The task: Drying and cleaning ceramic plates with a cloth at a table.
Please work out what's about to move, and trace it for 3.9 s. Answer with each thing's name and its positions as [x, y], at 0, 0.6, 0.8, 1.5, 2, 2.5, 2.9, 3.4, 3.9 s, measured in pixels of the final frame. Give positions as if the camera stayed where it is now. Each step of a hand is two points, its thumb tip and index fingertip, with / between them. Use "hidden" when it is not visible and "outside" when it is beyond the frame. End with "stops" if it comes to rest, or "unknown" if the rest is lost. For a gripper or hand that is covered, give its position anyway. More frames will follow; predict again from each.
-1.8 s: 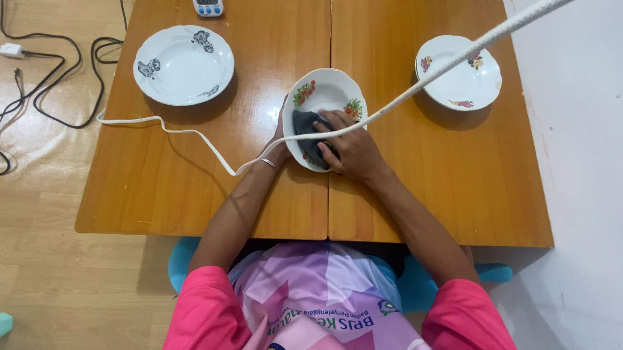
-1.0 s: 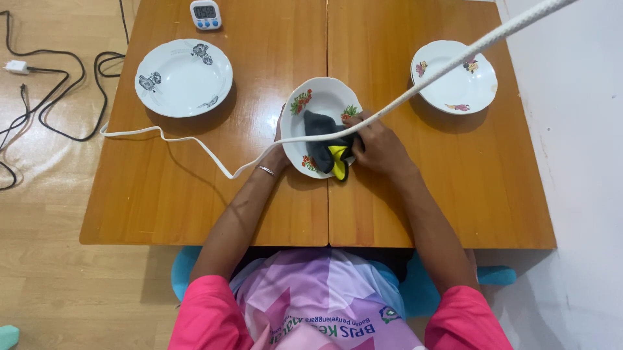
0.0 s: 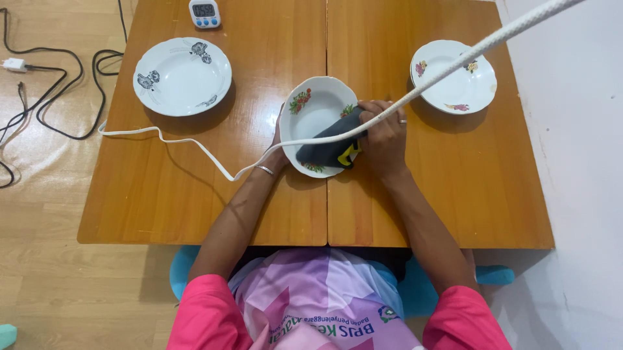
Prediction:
dark grey and yellow cloth: [334, 143] [318, 147] [318, 147] [316, 146] [319, 145] [317, 145] [316, 144] [310, 144] [312, 134]
left hand: [288, 103]/[308, 101] [286, 102]/[308, 104] [284, 102]/[311, 105] [285, 102]/[307, 105] [286, 101]/[310, 105] [286, 100]/[310, 102] [286, 103]/[310, 105] [285, 103]/[312, 108] [302, 108]/[322, 103]
right hand: [360, 118]/[364, 118] [341, 147]/[325, 127] [335, 143]/[323, 131] [332, 146]/[325, 128] [319, 151]/[323, 127] [323, 145]/[327, 132] [313, 167]/[299, 144] [316, 163]/[294, 139] [315, 152]/[302, 120]

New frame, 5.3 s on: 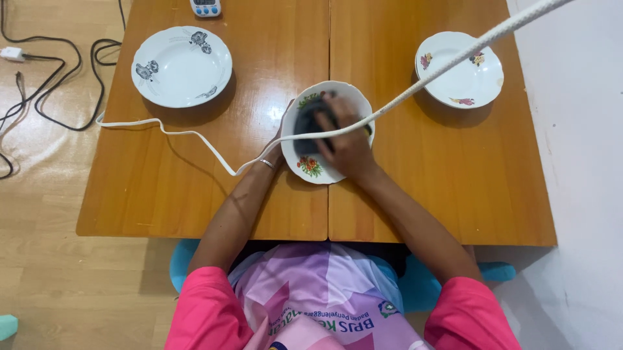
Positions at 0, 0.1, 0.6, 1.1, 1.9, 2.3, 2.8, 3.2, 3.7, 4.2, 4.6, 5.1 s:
white plate with red flowers: [327, 132] [326, 132] [339, 135] [337, 136] [333, 132] [336, 137] [339, 140] [339, 138] [345, 134] [332, 99] [327, 100] [333, 102]
dark grey and yellow cloth: [315, 124] [329, 110] [331, 106] [315, 120] [338, 104] [335, 113] [348, 99] [336, 103] [339, 105] [346, 99] [336, 111] [342, 110]
left hand: [301, 102]/[322, 100] [301, 98]/[324, 96] [324, 118]/[334, 116] [303, 96]/[329, 95] [302, 95]/[330, 100] [304, 100]/[330, 106] [310, 96]/[335, 106] [312, 103]/[328, 107] [328, 137]/[331, 110] [321, 110]/[311, 90] [311, 101]/[312, 93] [318, 105]/[317, 101]
right hand: [314, 141]/[315, 115] [325, 128]/[331, 100] [324, 128]/[341, 86] [316, 140]/[319, 103] [335, 127]/[341, 91] [338, 134]/[337, 98] [343, 123]/[343, 91] [337, 131]/[333, 99] [343, 128]/[341, 95] [347, 122]/[348, 94] [340, 130]/[337, 103] [342, 131]/[340, 105]

